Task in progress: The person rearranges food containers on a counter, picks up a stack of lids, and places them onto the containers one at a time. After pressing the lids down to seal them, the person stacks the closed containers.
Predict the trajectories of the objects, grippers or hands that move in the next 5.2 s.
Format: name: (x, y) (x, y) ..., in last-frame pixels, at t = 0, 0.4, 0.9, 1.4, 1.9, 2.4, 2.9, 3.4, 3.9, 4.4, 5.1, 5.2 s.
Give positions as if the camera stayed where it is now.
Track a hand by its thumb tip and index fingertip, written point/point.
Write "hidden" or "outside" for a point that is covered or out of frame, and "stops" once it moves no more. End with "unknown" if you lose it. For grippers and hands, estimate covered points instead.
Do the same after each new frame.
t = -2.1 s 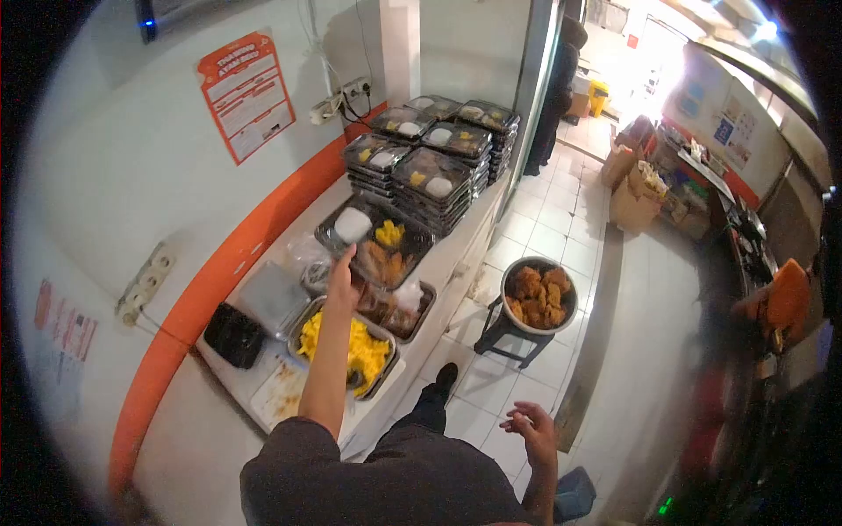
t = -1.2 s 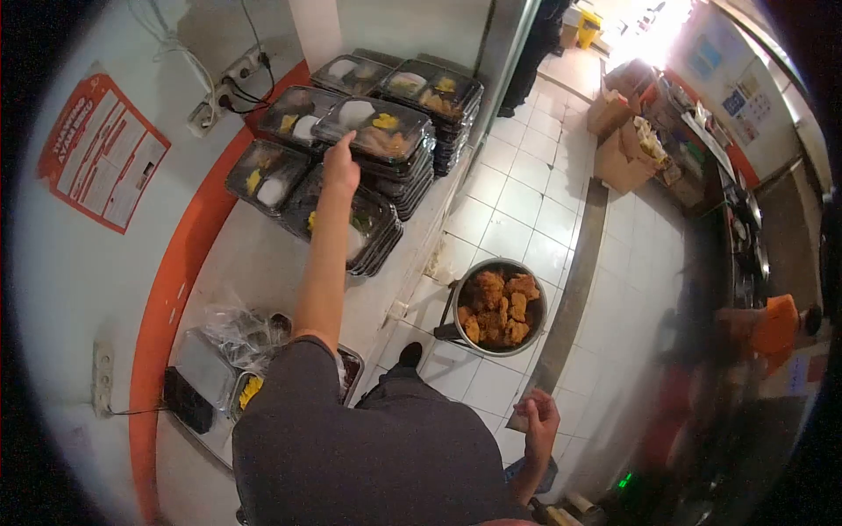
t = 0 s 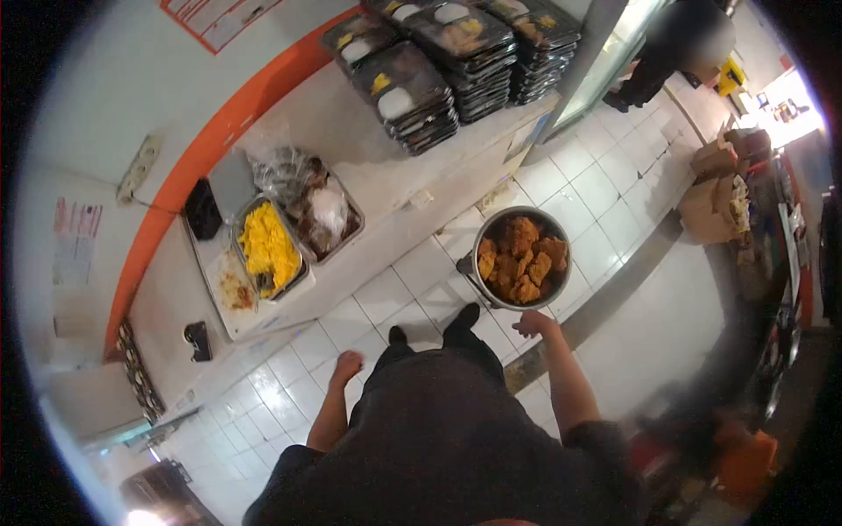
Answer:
black meal tray with rice and chicken: hidden hidden (150, 415) (150, 415) (150, 415) (155, 414) (158, 403) (162, 360) stops
black meal tray with rice and chicken: hidden hidden (155, 404) (155, 404) (155, 404) (157, 404) (162, 391) (179, 343) (167, 342) stops
black meal tray with rice and chicken: hidden hidden (144, 380) (144, 380) (144, 380) (144, 380) (144, 380) (144, 380) (144, 380) (144, 379) (138, 334) (138, 329)
black meal tray with rice and chicken: hidden hidden (134, 356) (134, 356) (134, 356) (134, 356) (134, 356) (134, 356) (134, 356) (136, 352) (151, 302) (158, 299)
left hand: (361, 358)/(363, 360) (345, 445)/(347, 441) (305, 472)/(308, 469) (209, 447)/(210, 443) (149, 431)/(150, 431) (148, 423)/(146, 418) (151, 413)/(150, 410) (151, 372)/(149, 369) (144, 395)/(147, 397) (144, 392)/(144, 392) (139, 346)/(137, 346) (139, 342)/(138, 341)
right hand: (512, 323)/(524, 331) (433, 336)/(443, 336) (267, 407)/(271, 402) (175, 404)/(178, 401) (153, 397)/(155, 396) (156, 401)/(157, 398) (161, 384)/(160, 381) (179, 334)/(180, 330) (129, 349)/(131, 346) (137, 347)/(139, 342) (157, 295)/(158, 291) (165, 292)/(166, 287)

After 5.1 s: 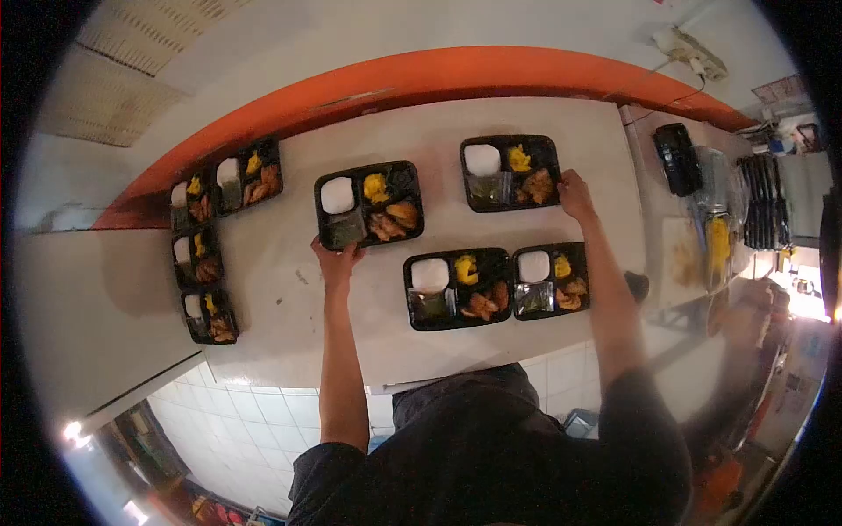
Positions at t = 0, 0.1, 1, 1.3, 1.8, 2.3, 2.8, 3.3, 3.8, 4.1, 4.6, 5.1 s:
black meal tray with rice and chicken: (368, 205) (388, 196) (435, 204) stops
black meal tray with rice and chicken: (510, 172) (528, 178) (549, 194) stops
black meal tray with rice and chicken: (247, 175) (247, 175) (247, 177) (292, 159) (465, 116) (545, 129) stops
black meal tray with rice and chicken: (209, 316) (209, 316) (209, 316) (211, 316) (260, 311) (324, 293) (356, 304) stops
black meal tray with rice and chicken: (197, 258) (197, 258) (197, 258) (197, 258) (197, 258) (197, 258) (197, 258) (197, 258) (220, 253) (259, 234) (328, 216) (359, 224)
black meal tray with rice and chicken: (192, 201) (192, 201) (192, 201) (192, 201) (192, 201) (192, 201) (192, 201) (191, 201) (231, 179) (322, 144) (435, 133) (457, 135)
left hand: (351, 236)/(324, 229) (372, 230)/(344, 221) (210, 353)/(208, 356) (212, 339)/(208, 336) (263, 338)/(253, 335) (323, 322)/(300, 318) (299, 342)/(286, 346) (190, 279)/(183, 271) (213, 278)/(201, 269) (245, 259)/(232, 248) (311, 248)/(286, 231) (328, 256)/(306, 237)
right hand: (561, 180)/(563, 175) (576, 186)/(579, 180) (267, 180)/(285, 169) (322, 148)/(332, 133) (507, 121)/(512, 114) (583, 146)/(588, 142) (491, 125)/(496, 115) (219, 207)/(225, 205) (256, 171)/(270, 172) (364, 139)/(379, 134) (486, 140)/(497, 133) (507, 152)/(519, 134)

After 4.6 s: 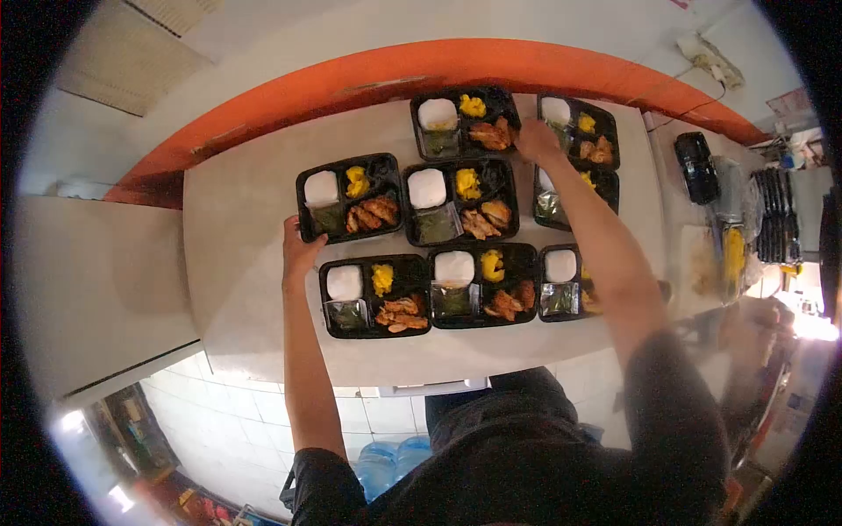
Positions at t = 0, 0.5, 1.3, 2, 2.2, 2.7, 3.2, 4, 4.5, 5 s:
black meal tray with rice and chicken: (349, 199) (378, 209) stops
black meal tray with rice and chicken: (464, 122) (486, 126) stops
small stack of clear plastic lids: (732, 187) (732, 187) (732, 187) (733, 188) (734, 186) (735, 184) (771, 186) (773, 248) (740, 340) (696, 391)
left hand: (326, 233)/(301, 214) (345, 243)/(322, 221) (497, 324)/(486, 306) (675, 317)/(670, 289) (678, 314)/(678, 284) (684, 329)/(682, 303) (746, 271)/(754, 246) (779, 274)/(775, 272) (756, 351)/(758, 338) (715, 404)/(722, 393)
right hand: (516, 133)/(527, 127) (538, 145)/(550, 129) (733, 220)/(743, 217) (730, 206)/(735, 203) (729, 204)/(734, 201) (737, 193)/(741, 183) (777, 203)/(779, 198) (766, 281)/(783, 249) (752, 364)/(769, 309) (718, 422)/(738, 356)

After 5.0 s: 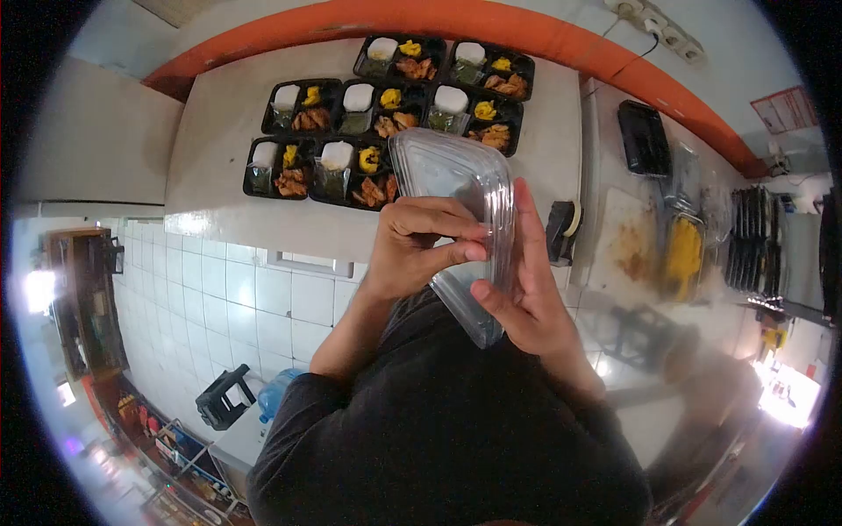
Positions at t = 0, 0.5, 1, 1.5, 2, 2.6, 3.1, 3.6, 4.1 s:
black meal tray with rice and chicken: (452, 189) (452, 189) (452, 189) (452, 189) (452, 189) (452, 189) (460, 209) stops
small stack of clear plastic lids: (454, 230) (435, 222) (467, 187) (590, 118) (553, 137) (557, 146) stops
clear plastic lid: hidden hidden hidden (440, 119) (399, 147) (461, 198) (495, 231) (540, 255) (493, 234)
left hand: (481, 256)/(484, 230) (456, 241)/(463, 220) (462, 183)/(461, 176) (369, 108)/(379, 114) (313, 147)/(337, 145) (403, 214)/(398, 216) (417, 234)/(409, 231) (464, 162)/(454, 163) (448, 154)/(451, 155)
right hand: (479, 282)/(519, 185) (451, 270)/(495, 173) (475, 212)/(518, 144) (590, 108)/(624, 87) (524, 122)/(536, 101) (523, 195)/(535, 179) (551, 234)/(553, 216) (579, 274)/(581, 259) (552, 236)/(559, 219)

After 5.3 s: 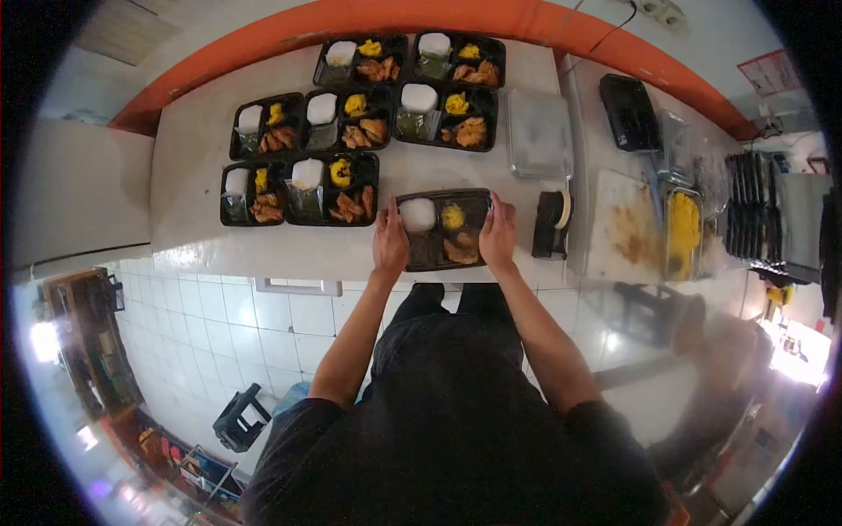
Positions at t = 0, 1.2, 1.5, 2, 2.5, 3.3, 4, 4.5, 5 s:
left hand: (401, 217)/(393, 192) (397, 259)/(402, 263) (400, 261)/(398, 258) (407, 262)/(401, 255) (416, 265)/(397, 246) (422, 253)/(405, 241) (421, 257)/(406, 246) (394, 250)/(399, 250) (400, 266)/(390, 246)
right hand: (492, 210)/(497, 190) (495, 235)/(494, 252) (505, 232)/(497, 258) (512, 234)/(501, 246) (508, 231)/(504, 232) (509, 224)/(495, 237) (521, 227)/(500, 234) (475, 240)/(480, 231) (480, 257)/(488, 244)

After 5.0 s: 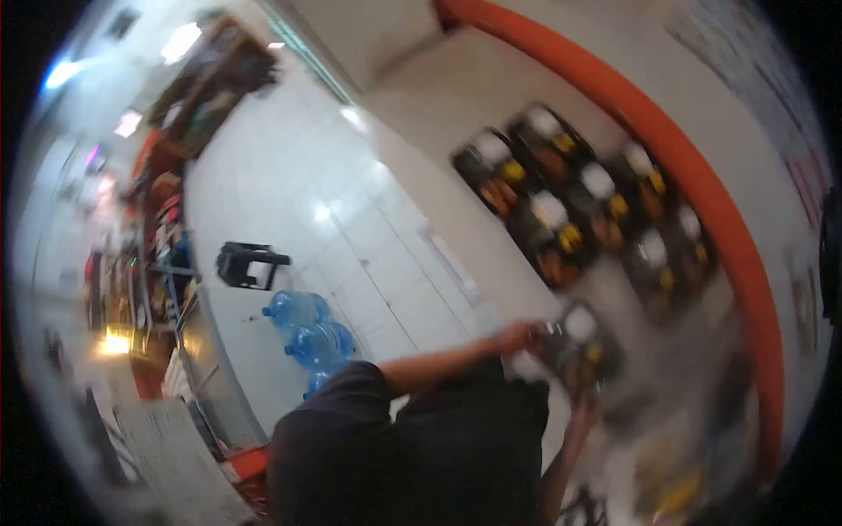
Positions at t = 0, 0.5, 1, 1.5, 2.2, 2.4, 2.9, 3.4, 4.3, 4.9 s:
black meal tray with rice and chicken: (579, 347) (566, 358) (559, 369) (560, 369) (573, 372) stops
small stack of clear plastic lids: (684, 349) (684, 349) (684, 349) (684, 349) (681, 353) (679, 350) (678, 346) (680, 347) (715, 371) (714, 410)
clear plastic lid: (579, 347) (566, 358) (559, 369) (560, 369) (573, 372) stops
left hand: (537, 338)/(546, 319) (599, 316)/(597, 311) (598, 318)/(590, 321) (605, 321)/(600, 319) (626, 355)/(635, 343) (652, 355)/(657, 341) (659, 350)/(659, 334) (665, 359)/(668, 343) (709, 394)/(712, 388) (726, 422)/(729, 421)
right hand: (585, 388)/(592, 383) (631, 356)/(621, 363) (631, 355)/(620, 371) (635, 354)/(632, 363) (687, 371)/(690, 382) (689, 377)/(689, 381) (679, 376)/(685, 378) (673, 376)/(682, 378) (708, 387)/(699, 385) (719, 417)/(711, 402)

